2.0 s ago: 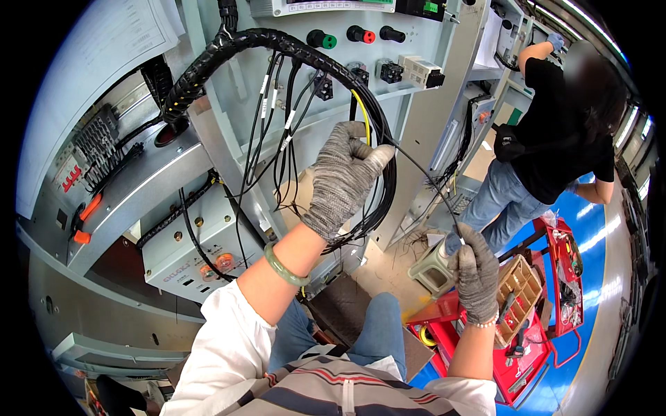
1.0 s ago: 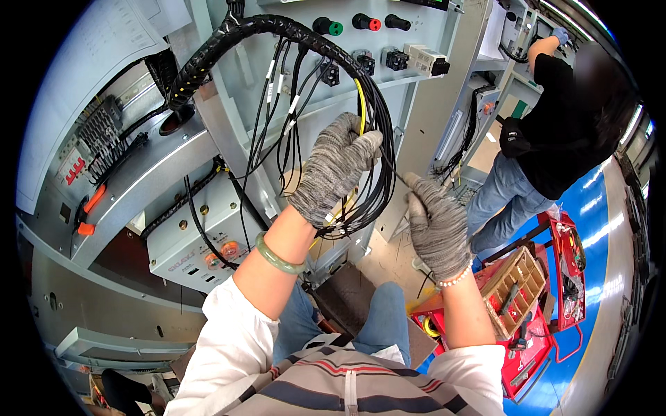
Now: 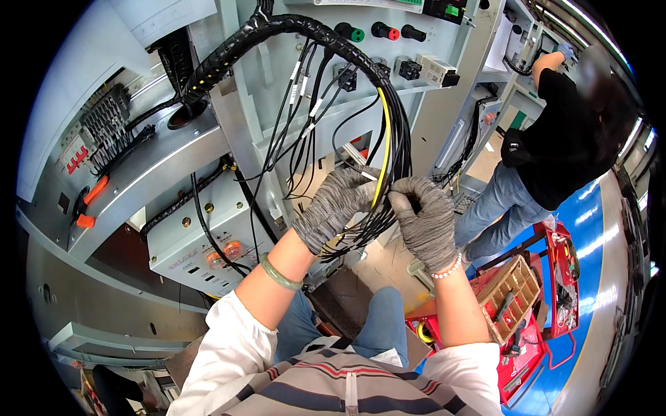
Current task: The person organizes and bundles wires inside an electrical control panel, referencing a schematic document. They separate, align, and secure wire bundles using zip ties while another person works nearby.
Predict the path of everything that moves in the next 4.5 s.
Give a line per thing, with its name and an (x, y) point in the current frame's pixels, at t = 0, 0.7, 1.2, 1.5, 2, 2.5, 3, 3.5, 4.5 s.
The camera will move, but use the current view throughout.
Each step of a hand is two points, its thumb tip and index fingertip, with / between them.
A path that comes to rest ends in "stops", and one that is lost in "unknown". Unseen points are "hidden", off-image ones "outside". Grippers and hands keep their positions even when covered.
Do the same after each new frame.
black wire bundle with one yellow wire: (395, 123) (396, 126) (395, 127) (404, 122) (417, 121) (423, 124) (426, 124) (416, 123) (400, 127)
black wire with white label: (352, 166) (274, 119) (296, 192) (282, 178) (370, 114) (366, 93) (360, 95) (325, 164) (313, 183)
left hand: (382, 188)/(383, 179) (259, 154)/(260, 125) (281, 242)/(296, 237) (276, 215)/(285, 192) (368, 130)/(368, 104) (387, 94)/(373, 80) (374, 85)/(358, 81) (335, 214)/(315, 163) (289, 258)/(292, 258)
right hand: (398, 197)/(401, 189) (375, 223)/(371, 200) (378, 140)/(397, 105) (389, 101)/(391, 72) (392, 95)/(390, 75) (397, 88)/(397, 68) (397, 88)/(397, 72) (395, 89)/(393, 74) (323, 143)/(320, 164)

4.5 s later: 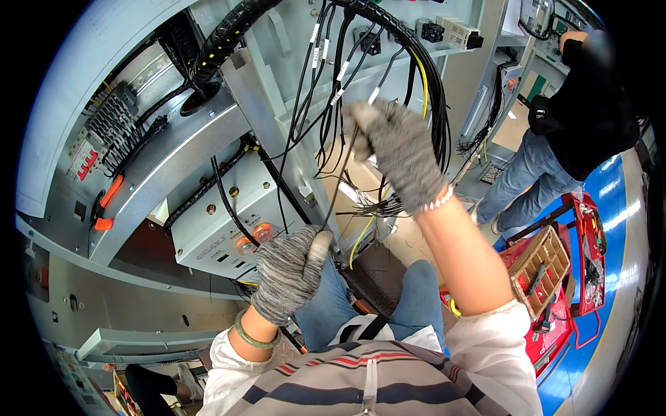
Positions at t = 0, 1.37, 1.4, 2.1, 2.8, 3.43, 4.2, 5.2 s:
black wire bundle with one yellow wire: (433, 88) (458, 94) (459, 95) (452, 90) (452, 107) (422, 114) (429, 150) (435, 162)
black wire with white label: (349, 151) (373, 96) (373, 97) (365, 139) (344, 143) (354, 122) hidden hidden
left hand: (323, 237)/(326, 237) (395, 78)/(390, 72) (394, 78)/(390, 73) (331, 197)/(334, 174) (292, 271)/(297, 267) (383, 214)/(386, 189) (399, 257)/(393, 251) (398, 266)/(397, 258)
right hand: (352, 110)/(350, 133) (424, 56)/(417, 41) (425, 56)/(417, 41) (419, 55)/(414, 36) (425, 62)/(419, 44) (465, 120)/(468, 100) (419, 247)/(415, 248) (420, 253)/(418, 250)

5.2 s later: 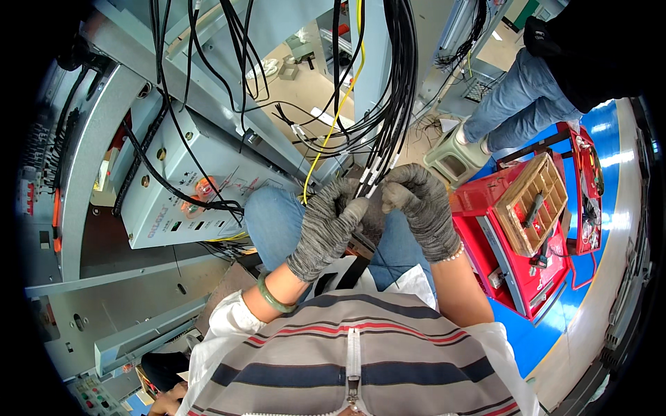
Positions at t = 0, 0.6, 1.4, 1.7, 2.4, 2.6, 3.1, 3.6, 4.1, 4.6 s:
black wire bundle with one yellow wire: (401, 68) (408, 71) (410, 69) (415, 67) (402, 66) (400, 68) (399, 69) (398, 68) (382, 1) outside
black wire with white label: hidden hidden hidden hidden (417, 122) (420, 124) (414, 126) (413, 126) (498, 107) (458, 102)
left hand: (363, 204)/(363, 193) (368, 210)/(362, 196) (362, 206)/(364, 196) (362, 201)/(364, 189) (365, 211)/(366, 197) (358, 207)/(363, 197) (361, 215)/(363, 198) (358, 210)/(361, 197) (354, 195)/(348, 182) (364, 217)/(366, 204)
right hand: (390, 188)/(388, 182) (380, 187)/(391, 182) (387, 184)/(385, 175) (387, 183)/(385, 176) (387, 189)/(378, 179) (386, 197)/(379, 190) (383, 194)/(381, 193) (373, 200)/(374, 197) (478, 143)/(463, 142) (395, 201)/(396, 190)

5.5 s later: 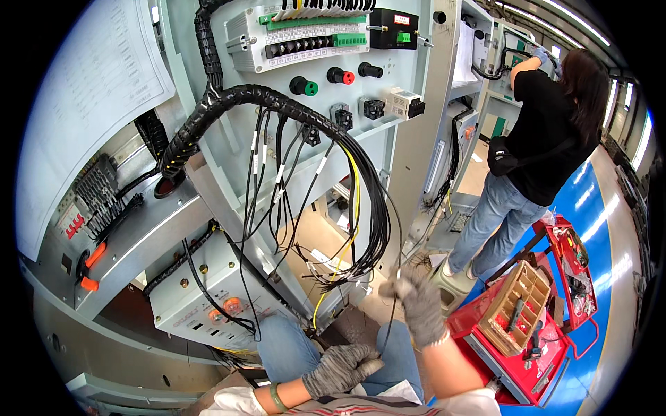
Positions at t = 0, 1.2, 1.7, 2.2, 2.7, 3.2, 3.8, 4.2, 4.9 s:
black wire with white label: (400, 255) (392, 216) (396, 213) (393, 215) (375, 222) (334, 216) (297, 193) (286, 233) (337, 238)
left hand: (380, 366)/(375, 357) (369, 222)/(374, 215) (373, 227)/(375, 219) (380, 223)/(383, 214) (369, 220)/(370, 211) (319, 218)/(319, 210) (291, 206)/(288, 187) (248, 312)/(249, 295) (323, 266)/(324, 244)
right hand: (395, 284)/(391, 274) (398, 222)/(393, 218) (402, 218)/(396, 212) (400, 223)/(396, 214) (385, 231)/(383, 219) (370, 231)/(374, 218) (377, 213)/(381, 207) (366, 196)/(381, 164) (355, 152)/(348, 133)

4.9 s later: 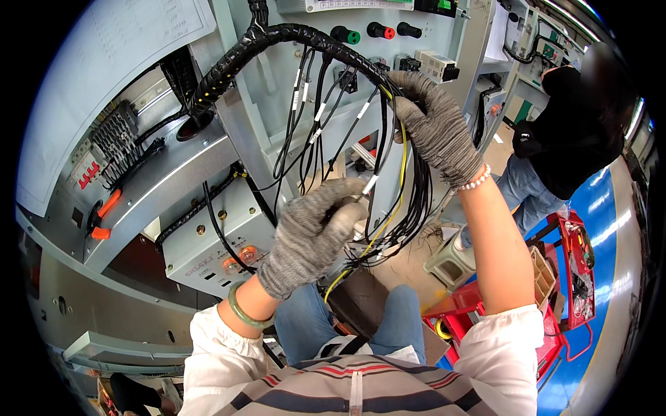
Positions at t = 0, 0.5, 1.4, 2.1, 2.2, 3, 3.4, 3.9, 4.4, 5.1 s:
black wire bundle with one yellow wire: (412, 130) (399, 131) (408, 124) (406, 122) (405, 123) (408, 121) (406, 126) (394, 124) (389, 135) (387, 130)
black wire with white label: (371, 183) (386, 185) (404, 189) (406, 187) (404, 189) (409, 187) (411, 191) hidden hidden hidden
left hand: (355, 210)/(357, 189) (389, 125)/(385, 103) (397, 124)/(393, 101) (403, 136)/(398, 130) (399, 132)/(393, 125) (405, 138)/(401, 129) (413, 146)/(398, 127) (400, 141)/(390, 131) (381, 142)/(392, 142) (380, 148)/(383, 144)
right hand: (395, 103)/(389, 84) (402, 116)/(402, 103) (391, 106)/(413, 102) (398, 110)/(406, 107) (400, 109)/(406, 108) (404, 106)/(411, 109) (401, 109)/(410, 112) (408, 118)/(407, 115) (399, 127)/(398, 118) (378, 149)/(389, 131)

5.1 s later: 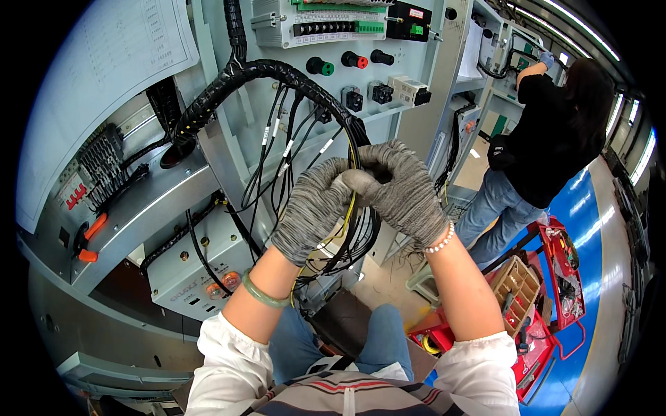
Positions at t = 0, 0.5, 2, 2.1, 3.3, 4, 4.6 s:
black wire bundle with one yellow wire: (359, 158) (364, 157) (374, 156) (375, 156) (396, 126) (401, 115) (399, 125)
left hand: (353, 176)/(356, 172) (321, 166)/(317, 166) (280, 235)/(278, 207) (284, 221)/(283, 188) (351, 94)/(352, 82) (351, 90)/(352, 80) (355, 90)/(355, 81)
right hand: (351, 177)/(361, 159) (353, 165)/(364, 166) (359, 140)/(362, 112) (361, 140)/(363, 112) (351, 124)/(362, 119) (361, 126)/(368, 103) (364, 141)/(356, 127)

